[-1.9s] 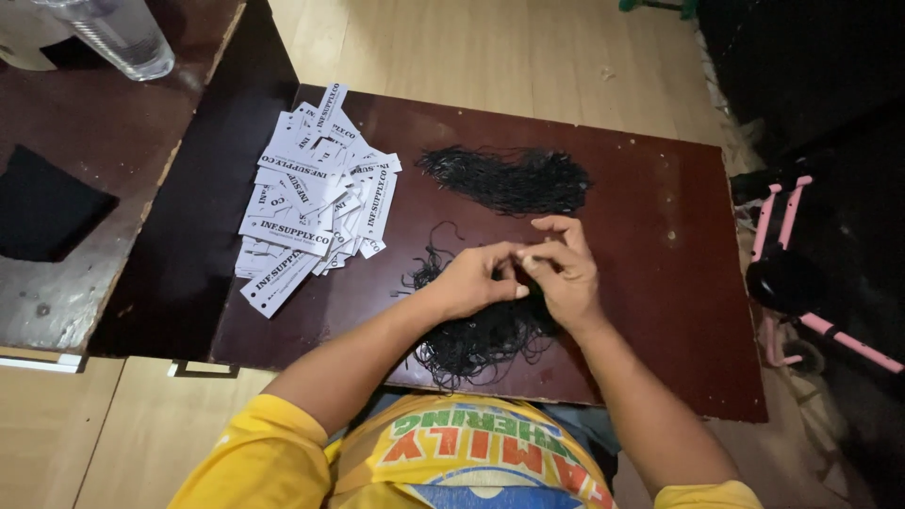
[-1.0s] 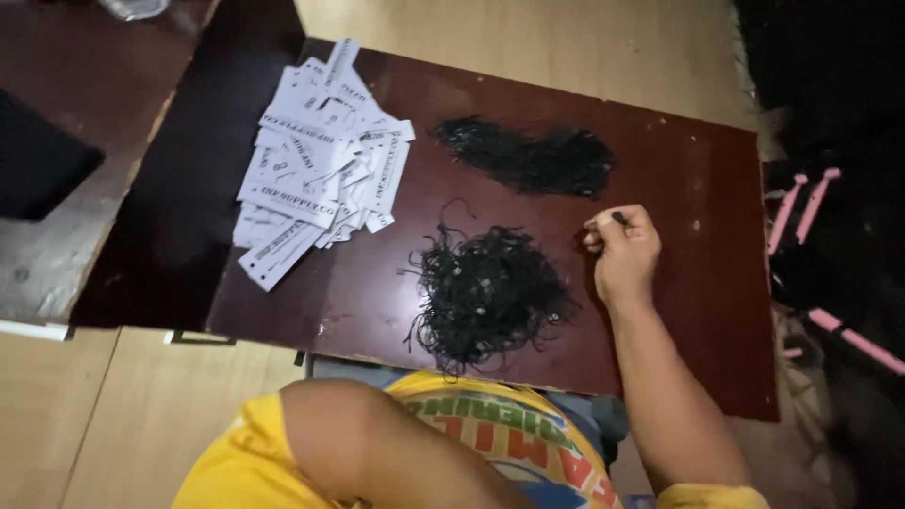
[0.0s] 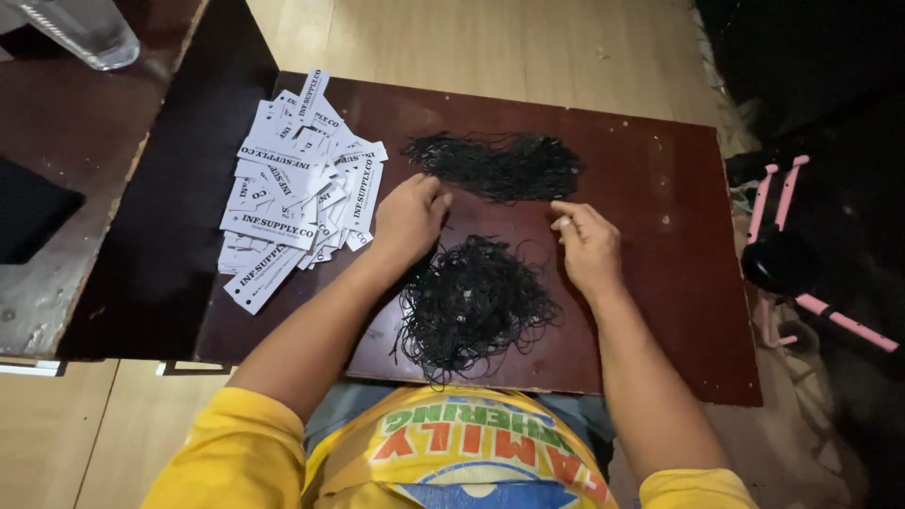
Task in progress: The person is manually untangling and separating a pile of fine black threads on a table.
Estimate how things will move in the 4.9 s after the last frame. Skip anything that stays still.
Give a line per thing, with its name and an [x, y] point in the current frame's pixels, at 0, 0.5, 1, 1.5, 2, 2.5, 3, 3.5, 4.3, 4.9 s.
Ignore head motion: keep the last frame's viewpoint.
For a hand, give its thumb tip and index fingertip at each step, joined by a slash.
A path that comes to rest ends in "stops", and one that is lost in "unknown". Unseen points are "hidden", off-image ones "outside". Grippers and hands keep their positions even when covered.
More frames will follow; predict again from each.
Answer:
tangled pile of black threads: [474, 304] [474, 304] [474, 304] [474, 304] [474, 304] [474, 304] [474, 304] [474, 304] [474, 290] [470, 281]
left hand: [447, 199]/[440, 201] [433, 200]/[427, 192] [453, 212]/[452, 204] [436, 214]/[429, 199] [470, 240]/[467, 220] [466, 235]/[458, 206] [494, 255]/[490, 214] [455, 217]/[459, 198] [479, 255]/[491, 231] [450, 217]/[460, 196]
right hand: [565, 219]/[552, 206] [563, 225]/[554, 215] [558, 232]/[553, 221] [563, 229]/[559, 221] [563, 228]/[561, 213] [541, 237]/[533, 222] [515, 248]/[510, 219] [542, 239]/[540, 221] [525, 260]/[517, 251] [534, 259]/[532, 258]

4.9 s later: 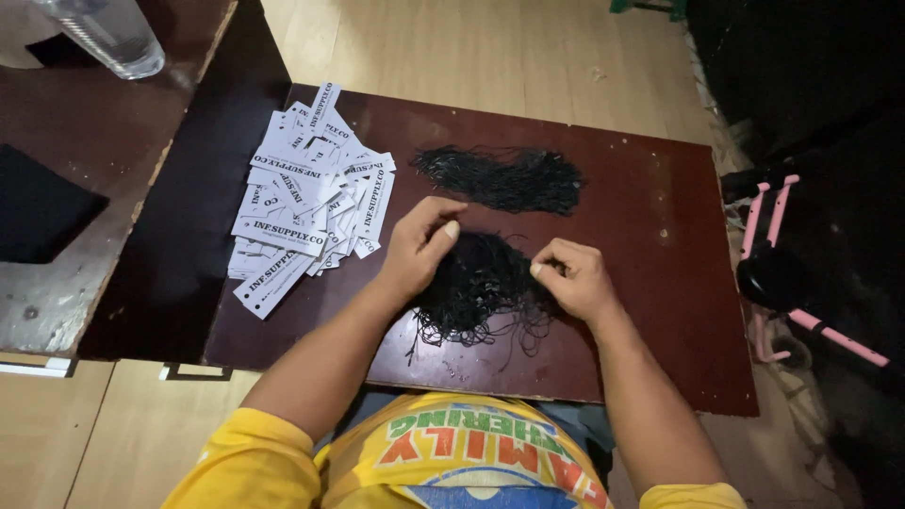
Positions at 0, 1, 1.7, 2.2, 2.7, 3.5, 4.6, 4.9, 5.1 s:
tangled pile of black threads: [477, 286] [490, 289] [484, 286] [491, 294] stops
single black thread: hidden hidden hidden hidden hidden [513, 248] [525, 241] stops
left hand: [457, 224]/[466, 204] [496, 305]/[495, 249] [490, 261]/[493, 214] [499, 294]/[505, 271] [526, 293]/[535, 232] [490, 242]/[492, 247] [504, 262]/[491, 263] [489, 247]/[496, 238] [499, 258]/[497, 245]
right hand: [536, 267]/[535, 267] [546, 255]/[540, 244] [548, 250]/[543, 242] [533, 251]/[535, 250] [516, 262]/[522, 261] [534, 254]/[530, 246] [556, 242]/[563, 233] stops

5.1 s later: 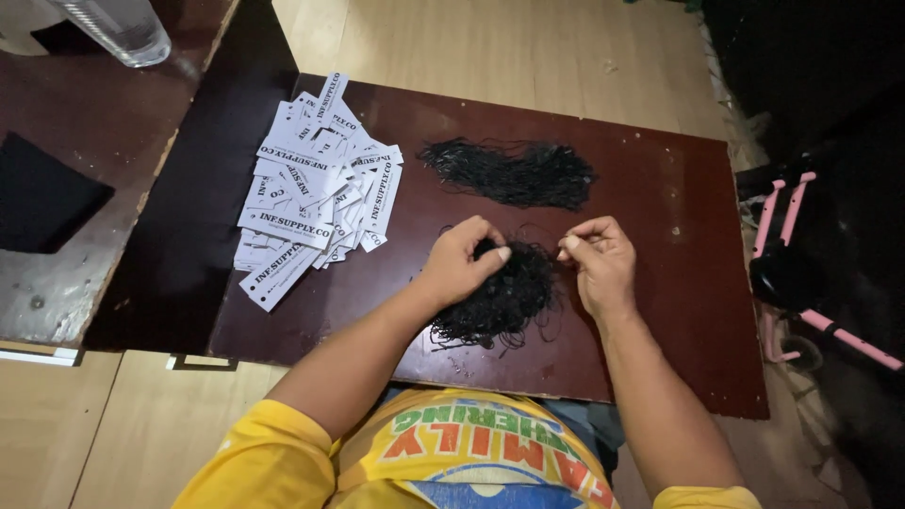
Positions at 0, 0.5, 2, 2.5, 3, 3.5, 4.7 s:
single black thread: [537, 238] [535, 247] [552, 239] [553, 240] [555, 236] [556, 233] hidden
left hand: [506, 253]/[504, 240] [513, 273]/[501, 261] [498, 251]/[497, 236] [493, 252]/[477, 246] [494, 250]/[483, 247] [493, 253]/[492, 249] [492, 253]/[484, 251]
right hand: [568, 238]/[578, 229] [551, 245]/[553, 233] [599, 225]/[599, 216] [601, 222]/[599, 218] [589, 227]/[588, 226] [588, 229]/[590, 222] [610, 225]/[610, 218]

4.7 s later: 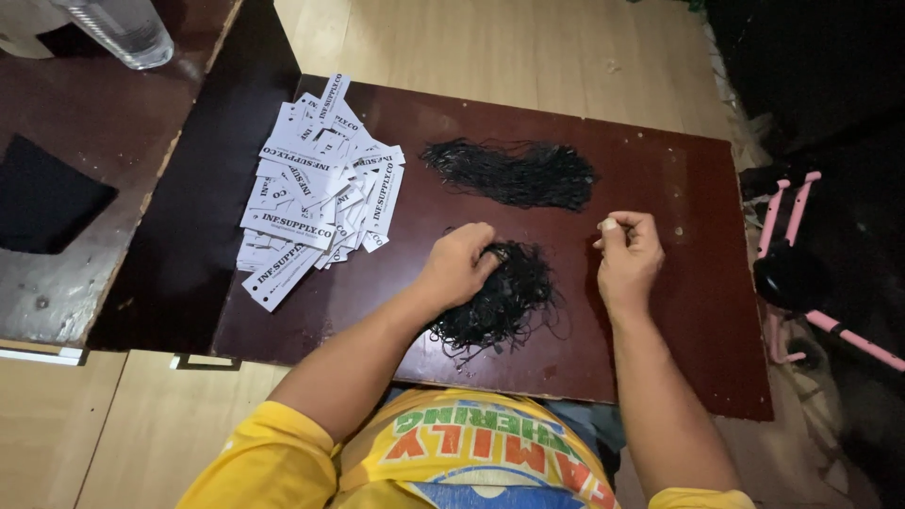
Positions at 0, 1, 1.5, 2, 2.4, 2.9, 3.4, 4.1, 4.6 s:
left hand: [494, 254]/[486, 252] [501, 249]/[504, 242] [497, 249]/[502, 238] [498, 249]/[499, 238] [496, 244]/[502, 228] [527, 270]/[517, 210] [531, 304]/[532, 270] [478, 222]/[474, 218] [477, 225]/[471, 222]
right hand: [613, 225]/[613, 219] [626, 221]/[627, 215] [616, 223]/[616, 219] [631, 221]/[631, 218] [642, 220]/[644, 215] [554, 247]/[551, 247] [541, 255]/[540, 255] [605, 222]/[606, 218] [591, 228]/[591, 222]

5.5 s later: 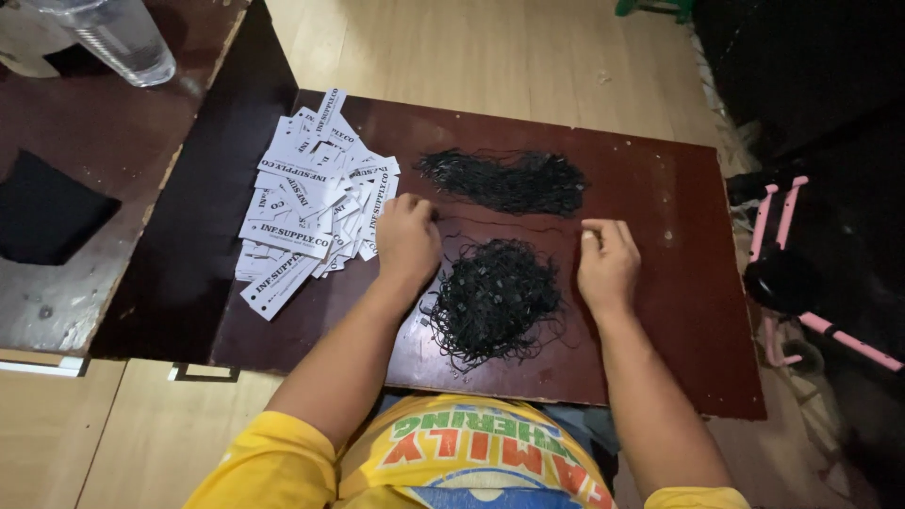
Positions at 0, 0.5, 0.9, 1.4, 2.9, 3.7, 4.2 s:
left hand: [430, 222]/[432, 216] [446, 234]/[442, 211] [456, 223]/[461, 202] [487, 240]/[475, 208] [454, 223]/[465, 211] [527, 280]/[528, 274] [529, 283]/[532, 267]
right hand: [590, 236]/[585, 226] [572, 245]/[567, 232] [568, 241]/[561, 228] [536, 252]/[533, 225] [556, 262]/[563, 259] [538, 257]/[537, 259] [530, 258]/[527, 261]

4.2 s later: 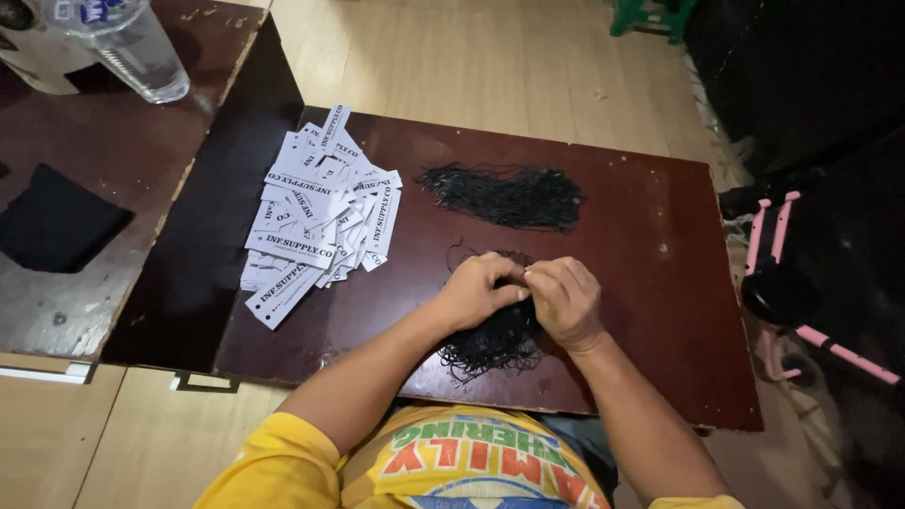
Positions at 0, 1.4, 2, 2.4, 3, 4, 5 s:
single black thread: [525, 274] [514, 234] [507, 233] [510, 232] [508, 233] [509, 228] [514, 228]
left hand: [527, 293]/[530, 278] [456, 229]/[445, 226] [449, 231]/[438, 230] [435, 227]/[438, 222] [446, 239]/[448, 228] [452, 238]/[446, 216] [456, 235]/[459, 209]
right hand: [528, 269]/[525, 272] [578, 247]/[577, 240] [568, 253]/[567, 244] [586, 249]/[582, 237] [579, 257]/[570, 250] [566, 255]/[571, 242] [571, 252]/[572, 234]

